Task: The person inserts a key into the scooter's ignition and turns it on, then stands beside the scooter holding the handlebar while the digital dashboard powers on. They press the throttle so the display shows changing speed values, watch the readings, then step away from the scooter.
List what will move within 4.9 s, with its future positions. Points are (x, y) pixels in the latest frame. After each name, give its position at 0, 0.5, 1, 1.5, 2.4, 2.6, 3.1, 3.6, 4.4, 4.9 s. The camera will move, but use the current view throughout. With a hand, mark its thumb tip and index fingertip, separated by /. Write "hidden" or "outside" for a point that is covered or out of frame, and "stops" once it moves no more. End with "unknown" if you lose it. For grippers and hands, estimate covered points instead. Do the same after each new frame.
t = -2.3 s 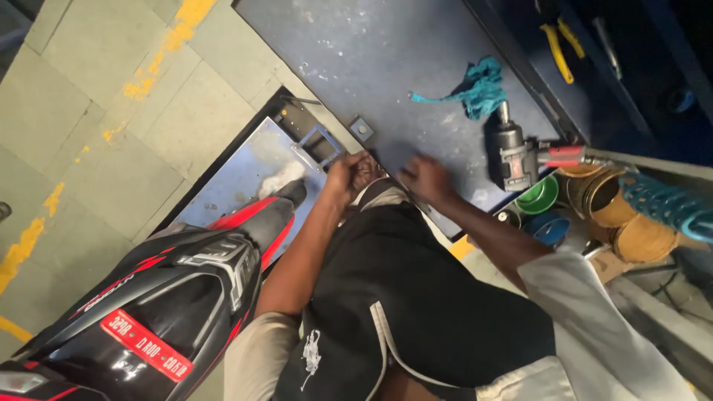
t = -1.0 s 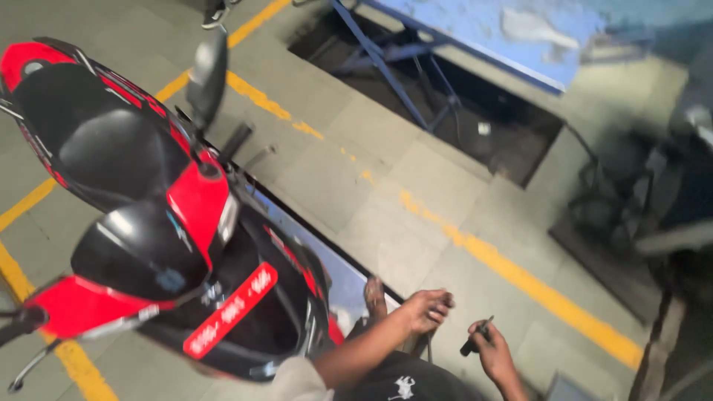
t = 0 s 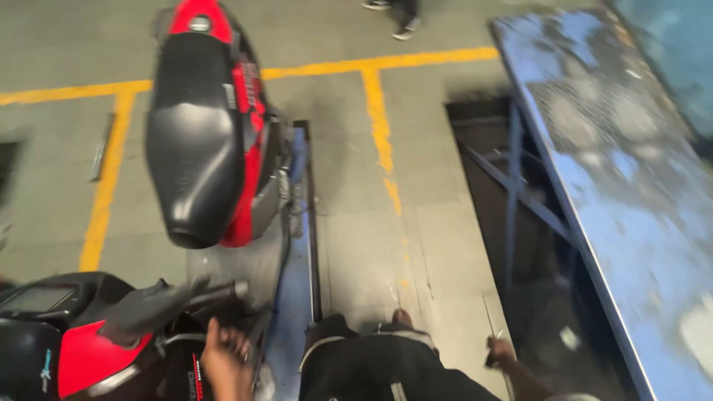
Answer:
black-handled screwdriver: (494, 352) (448, 173) (390, 172) (324, 174) (335, 236) (341, 239) (309, 265) (282, 306) (293, 310) (296, 304)
left hand: (210, 323)/(221, 341) outside outside (366, 290)/(360, 296) (327, 265)/(318, 265) (329, 274)/(322, 277) (304, 308)/(309, 307) (271, 320)/(273, 352) (294, 328)/(278, 339) (310, 339)/(298, 347)
right hand: (487, 350)/(489, 346) (438, 169)/(439, 175) (379, 172)/(380, 177) (331, 177)/(315, 179) (338, 226)/(331, 235) (345, 229)/(333, 239) (318, 262)/(300, 266) (285, 312)/(270, 316) (298, 306)/(284, 300) (306, 291)/(292, 291)

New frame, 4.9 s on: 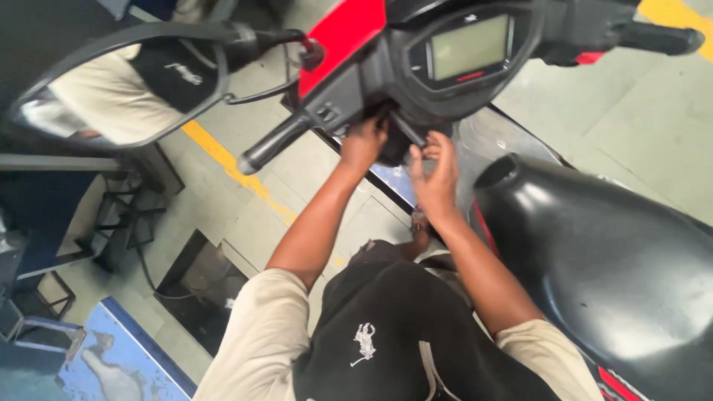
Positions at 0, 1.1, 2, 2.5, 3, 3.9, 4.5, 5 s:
left hand: (386, 120)/(387, 106) (392, 105)/(385, 105) (389, 109)/(379, 115) (391, 108)/(379, 118) (393, 110)/(381, 121) (394, 109)/(383, 114) (393, 108)/(384, 108) (395, 107)/(389, 116)
right hand: (414, 150)/(426, 135) (435, 120)/(421, 139) (430, 127)/(418, 144) (427, 148)/(436, 132) (435, 126)/(420, 151) (431, 127)/(420, 147) (424, 133)/(422, 147) (420, 143)/(437, 131)

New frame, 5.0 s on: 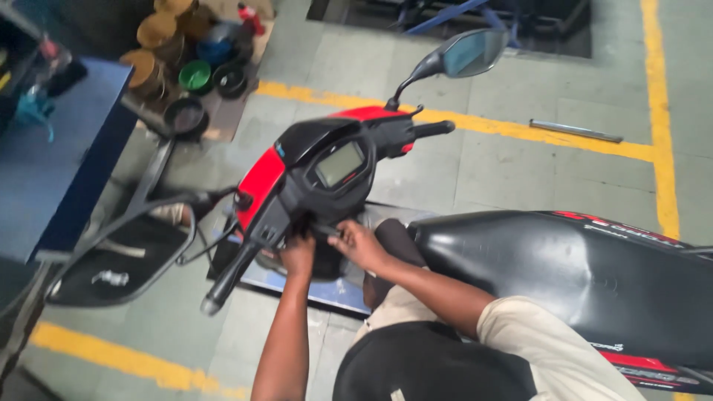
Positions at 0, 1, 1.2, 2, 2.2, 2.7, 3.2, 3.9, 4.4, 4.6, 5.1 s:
black-handled screwdriver: (325, 229) (330, 239) (329, 240) (343, 232) (337, 233) (338, 229) (337, 235) (336, 235) (339, 241) (338, 245) (344, 248)
left hand: (305, 230)/(303, 239) (314, 238)/(308, 243) (314, 235)/(307, 235) (319, 235)/(311, 243) (318, 235)/(309, 244) (317, 235)/(311, 246) (316, 240)/(309, 240) (318, 237)/(313, 228) (331, 254)/(350, 249) (327, 241)/(359, 240) (340, 256)/(353, 247)
right hand: (329, 240)/(339, 229) (335, 242)/(342, 249) (335, 248)/(342, 241) (345, 244)/(352, 227) (345, 238)/(351, 247) (347, 227)/(349, 243) (340, 235)/(339, 253) (337, 239)/(343, 237) (334, 243)/(344, 245) (329, 245)/(342, 249) (337, 246)/(343, 249)

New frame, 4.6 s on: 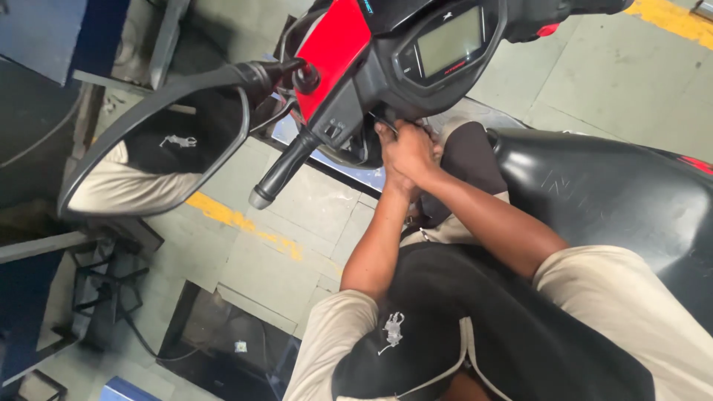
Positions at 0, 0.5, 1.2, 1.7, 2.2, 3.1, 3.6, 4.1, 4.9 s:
red and black scooter handlebar with dashboard: (443, 42) (443, 42) (443, 42) (443, 42) (443, 42) (443, 42) (443, 42) (443, 42) (444, 62)
left hand: (377, 122)/(418, 126) (386, 136)/(404, 126) (384, 129)/(419, 143) (375, 144)/(408, 128) (389, 142)/(411, 128) (389, 172)/(365, 150) (374, 173)/(367, 158) (375, 174)/(365, 159) (306, 211)/(291, 206)
right hand: (379, 126)/(393, 131) (388, 129)/(394, 132) (383, 132)/(394, 135) (383, 121)/(382, 134) (384, 120)/(392, 121) (380, 139)/(378, 132) (375, 144)/(383, 143) (377, 148)/(384, 140) (379, 145)/(378, 139)

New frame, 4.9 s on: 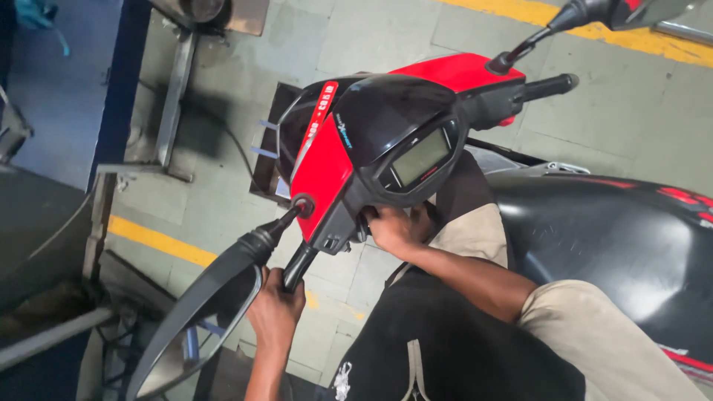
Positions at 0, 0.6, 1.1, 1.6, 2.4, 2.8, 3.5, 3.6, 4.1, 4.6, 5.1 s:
black-handled screwdriver: hidden (409, 214) (414, 113) (378, 73) (413, 104) (442, 108) (429, 120) (421, 115) (373, 109) stops
red and black scooter handlebar with dashboard: (410, 151) (384, 143) (327, 181) (350, 122) stops
left hand: (300, 281)/(285, 278) (300, 269)/(285, 269) (413, 273)/(413, 289) (447, 231)/(435, 226) (401, 161)/(398, 158) (395, 129)/(397, 124) (394, 123)/(392, 126) (394, 114)/(384, 118) (383, 92)/(349, 113) (383, 89)/(345, 108) (462, 148)/(435, 150)
right hand: (366, 208)/(366, 201) (399, 218)/(406, 217) (407, 123)/(408, 121) (372, 81)/(357, 58) (426, 111)/(401, 91) (434, 114)/(426, 104) (423, 125)/(421, 116) (412, 119)/(411, 112) (377, 108)/(376, 109) (371, 104)/(372, 108) (369, 105)/(371, 108)

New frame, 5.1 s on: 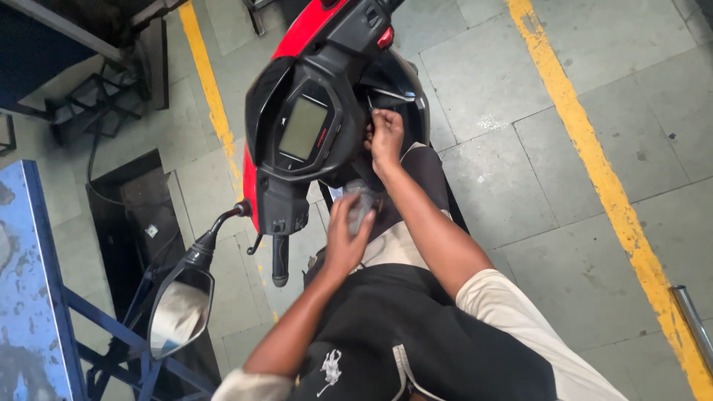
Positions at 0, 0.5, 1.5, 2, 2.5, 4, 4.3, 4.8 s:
black-handled screwdriver: (373, 114) (370, 118) (376, 120) (375, 124) (375, 123) (369, 121) (372, 119) (380, 134)
left hand: (371, 214)/(358, 194) (279, 262)/(246, 250) (287, 262)/(250, 249) stops
right hand: (377, 110)/(378, 114) (375, 111)/(375, 119) (378, 117)/(381, 128) (379, 114)/(371, 129) (374, 119)/(379, 126) (369, 114)/(368, 137) (368, 126)/(381, 133) (370, 125)/(376, 139)

